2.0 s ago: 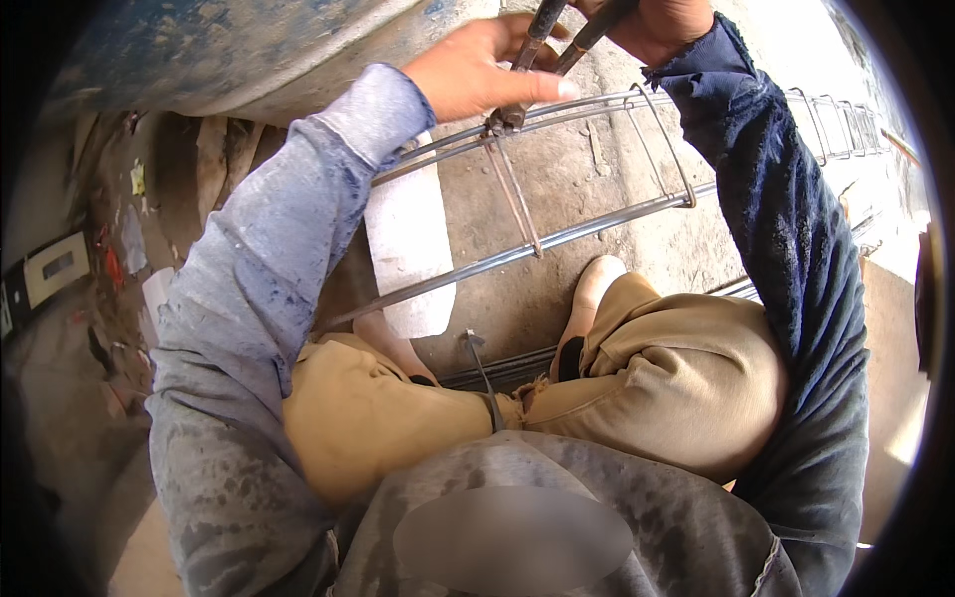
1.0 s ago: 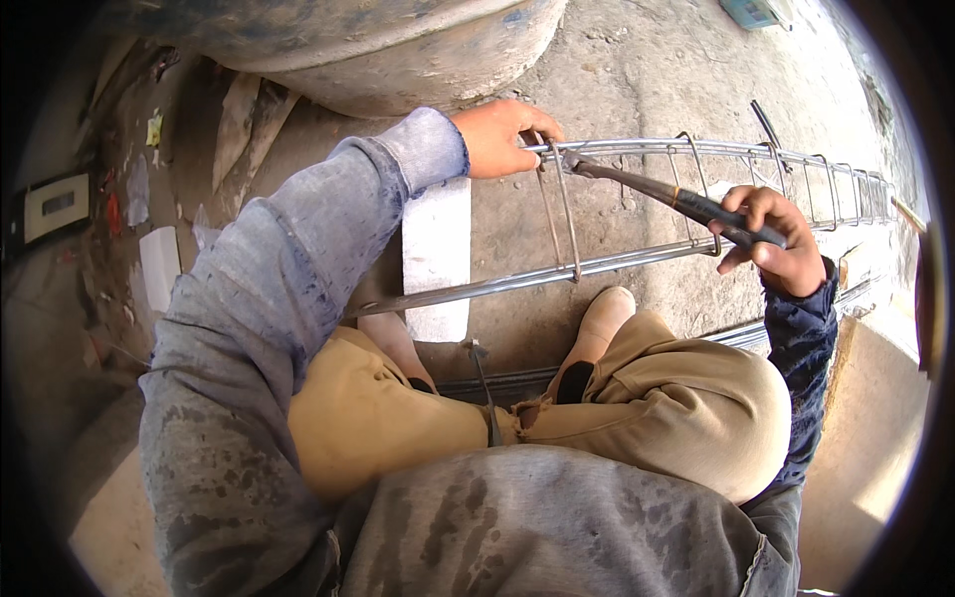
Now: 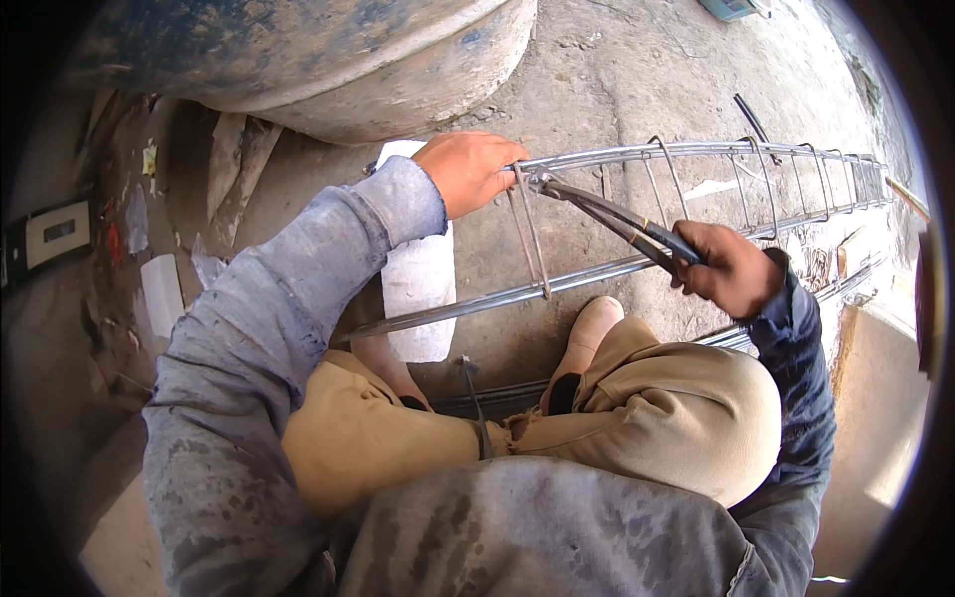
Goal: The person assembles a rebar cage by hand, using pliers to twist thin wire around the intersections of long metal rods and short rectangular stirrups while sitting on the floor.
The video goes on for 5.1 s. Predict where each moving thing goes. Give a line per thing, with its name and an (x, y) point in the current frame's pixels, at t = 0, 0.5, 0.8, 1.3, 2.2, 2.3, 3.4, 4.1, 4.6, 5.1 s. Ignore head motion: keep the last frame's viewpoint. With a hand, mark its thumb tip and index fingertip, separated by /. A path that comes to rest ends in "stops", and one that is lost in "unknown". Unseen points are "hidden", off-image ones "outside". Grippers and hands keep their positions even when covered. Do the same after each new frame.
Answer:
long-handled steel pliers: (615, 221) (611, 213) (612, 223) (599, 221) (682, 254) (692, 253) (669, 279) stops
thin tie wire: (525, 173) (527, 177) (532, 175) (524, 171) (543, 171) (543, 171) (511, 159) (534, 176) (530, 169) (517, 160)
left hand: (512, 178)/(520, 164) (514, 180)/(524, 167) (517, 185)/(528, 168) (518, 182)/(527, 166) (501, 186)/(536, 165) (501, 186)/(535, 165) (493, 143)/(523, 123) (483, 463)/(507, 392) (471, 469)/(494, 391) (475, 467)/(499, 393)
right hand: (686, 279)/(682, 268) (711, 274)/(704, 260) (720, 295)/(715, 278) (722, 311)/(719, 289) (732, 338)/(725, 328) (736, 337)/(724, 324) (671, 215)/(676, 217) (570, 197)/(554, 171) (552, 172)/(549, 157) (513, 145)/(515, 132)

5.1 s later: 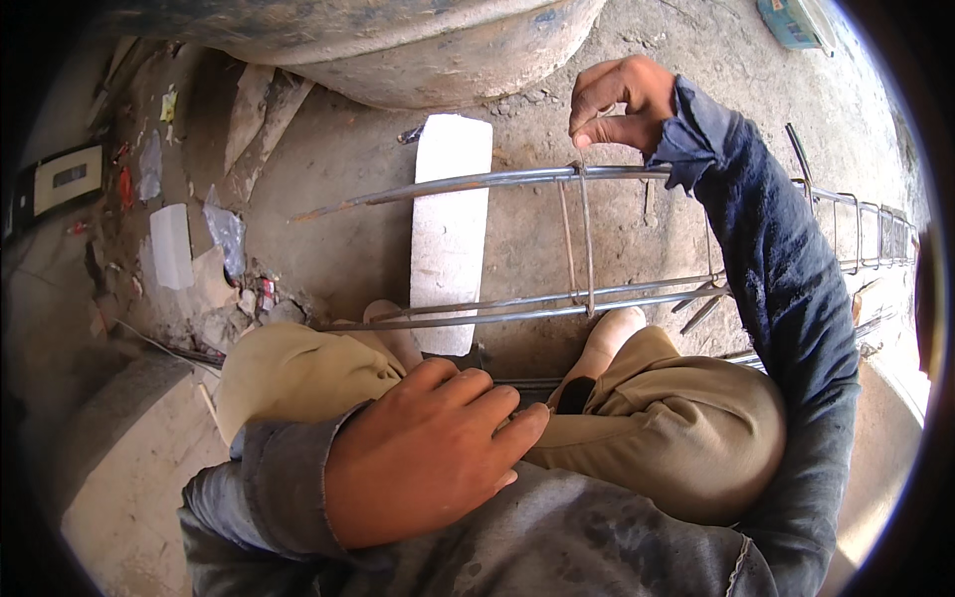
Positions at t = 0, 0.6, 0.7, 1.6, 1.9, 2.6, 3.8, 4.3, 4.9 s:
thin tie wire: (580, 161) (571, 166) (571, 166) (551, 155) (545, 153) (562, 156) (563, 173) (576, 167) (576, 161)
left hand: (497, 485)/(533, 414) (496, 479)/(535, 411) (500, 476)/(542, 408) (543, 172)/(558, 147) (542, 167)/(555, 147) (545, 168)/(570, 131) (547, 165)/(571, 132) (556, 156)/(574, 125) (562, 156)/(563, 123)
right hand: (579, 145)/(582, 130) (543, 163)/(530, 154) (546, 165)/(540, 157) (553, 160)/(548, 151) (558, 158)/(548, 150) (604, 227)/(586, 193) (573, 218)/(585, 216) (611, 186)/(622, 176) (579, 155)/(571, 149)

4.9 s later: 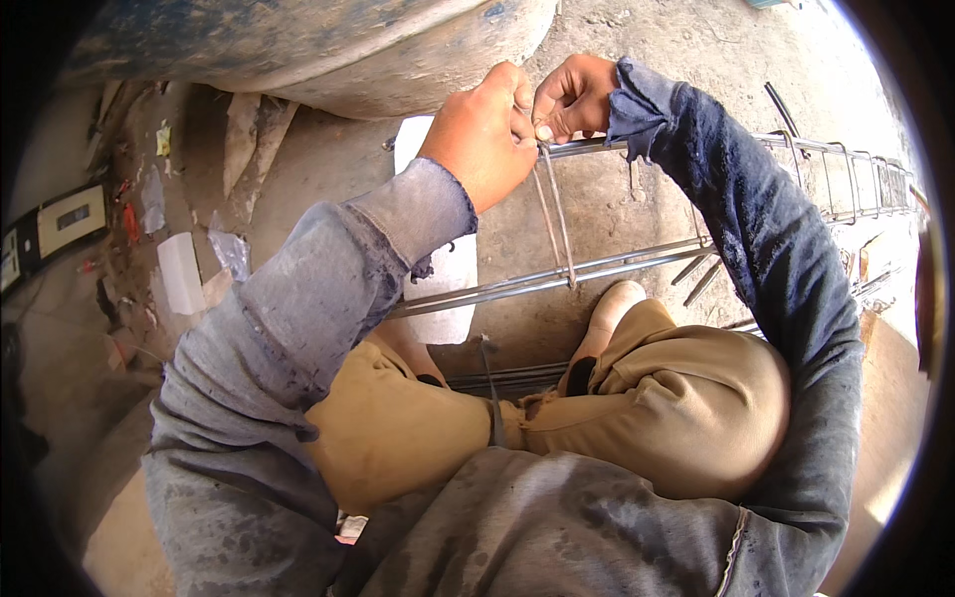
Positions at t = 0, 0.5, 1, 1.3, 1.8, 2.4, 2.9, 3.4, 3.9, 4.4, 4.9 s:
long-handled steel pliers: (697, 275) (697, 275) (697, 275) (697, 275) (697, 275) (697, 275) (700, 257) (725, 280) (808, 172) (527, 72) (457, 87)
thin tie wire: (540, 142) (539, 135) (531, 137) (527, 139) (531, 143) (522, 150) (521, 152) (519, 151) (533, 142) (528, 142) (522, 146)
left hand: (523, 138)/(518, 107) (516, 141)/(523, 118) (519, 142)/(527, 112) (525, 156)/(521, 129) (523, 147)/(514, 131) (523, 142)/(500, 134) (514, 147)/(483, 153) (451, 186)/(434, 187) (438, 118)/(444, 118) (423, 127)/(426, 130) (426, 145)/(440, 133)
right hand: (544, 136)/(537, 131) (534, 132)/(525, 122) (565, 140)/(542, 125) (572, 144)/(531, 128) (598, 113)/(567, 88) (779, 272)/(781, 256) (682, 266)/(704, 268) (721, 287)/(716, 283) (843, 253)/(822, 195) (674, 77)/(669, 72) (629, 73)/(652, 64)

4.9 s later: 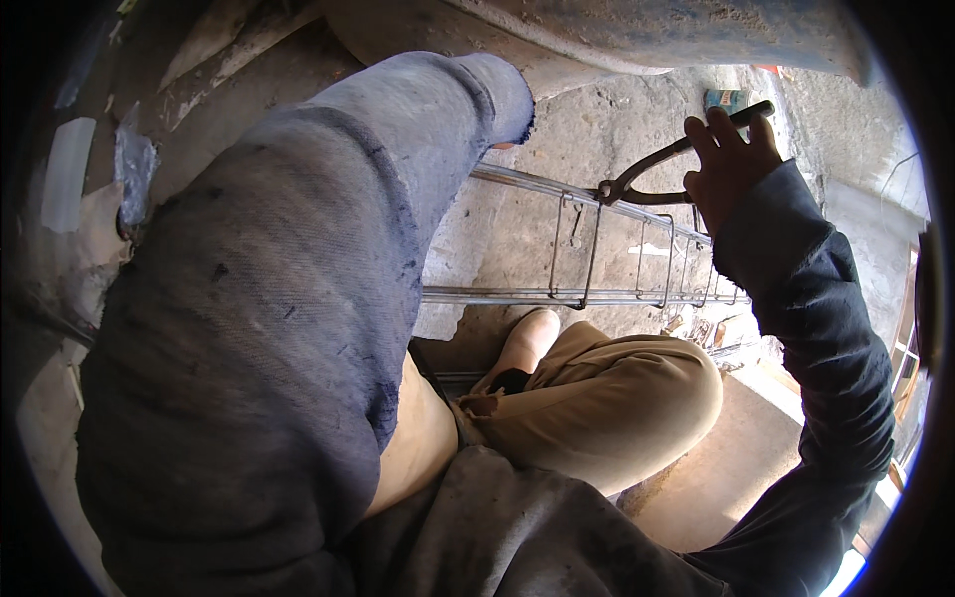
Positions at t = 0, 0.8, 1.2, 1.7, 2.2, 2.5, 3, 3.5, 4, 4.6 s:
long-handled steel pliers: (675, 167) (671, 205) (667, 221) (661, 239) (666, 208) (666, 205) (670, 208) (670, 213) (677, 227) (671, 206)
left hand: (480, 138)/(486, 132) (510, 134)/(516, 124) (525, 137)/(532, 134) (530, 135)/(534, 127) (525, 134)/(525, 121) (527, 135)/(525, 121) (529, 140)/(531, 128) (510, 134)/(511, 124) (510, 133)/(512, 124) (501, 127)/(504, 118)
right hand: (708, 198)/(720, 200) (725, 226)/(717, 197) (722, 282)/(727, 237) (723, 280)/(695, 253) (742, 253)/(696, 206) (749, 248)/(696, 187) (740, 252)/(715, 189) (738, 265)/(729, 215) (744, 261)/(713, 238) (755, 235)/(723, 193)

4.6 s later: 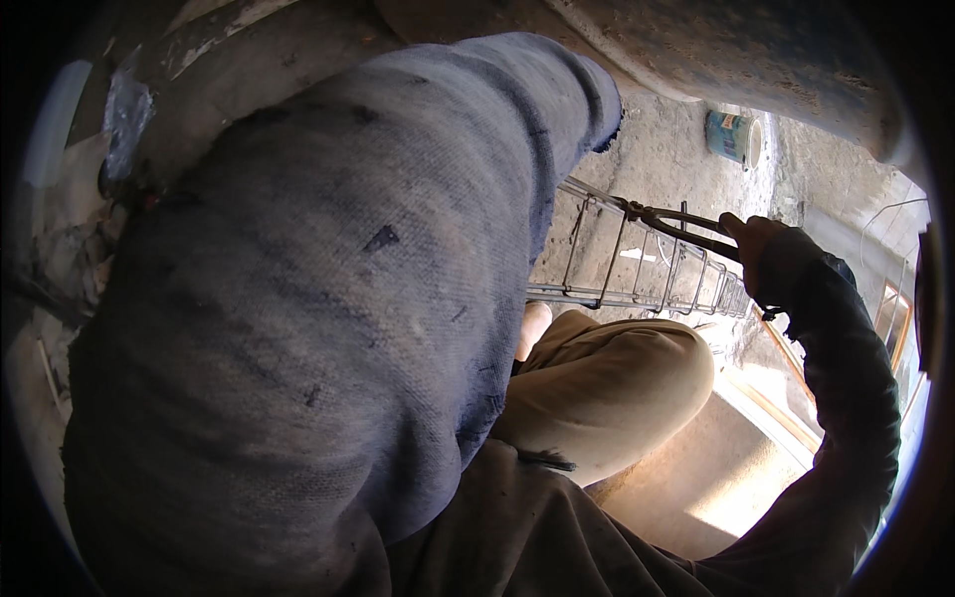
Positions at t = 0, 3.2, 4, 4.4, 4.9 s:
left hand: (539, 126)/(540, 118) (546, 129)/(543, 119) (527, 125)/(540, 120) (519, 123)/(537, 119) (489, 124)/(514, 118)
right hand: (757, 265)/(734, 224) (755, 274)/(721, 220) (748, 272)/(737, 218) (747, 256)/(733, 209) (736, 262)/(720, 217)

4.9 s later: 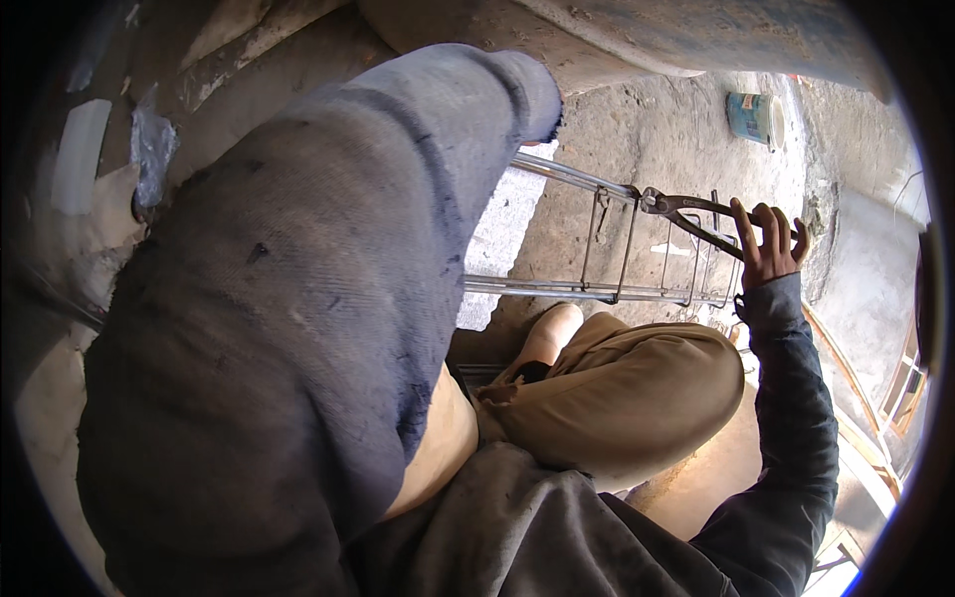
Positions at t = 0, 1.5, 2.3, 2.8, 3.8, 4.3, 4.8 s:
long-handled steel pliers: (712, 222) (649, 249) (661, 243) (664, 340) (627, 319) (611, 319) (597, 339)
left hand: (490, 124)/(516, 116) (582, 160)/(541, 155) (574, 161)/(541, 156) (573, 151)/(546, 156) (560, 146)/(541, 148) (549, 135)/(531, 141) (568, 135)/(544, 141)
right hand: (762, 242)/(738, 193) (650, 311)/(668, 255) (674, 300)/(686, 257) (632, 346)/(652, 344) (606, 315)/(629, 314) (582, 327)/(607, 324) (584, 342)/(594, 339)

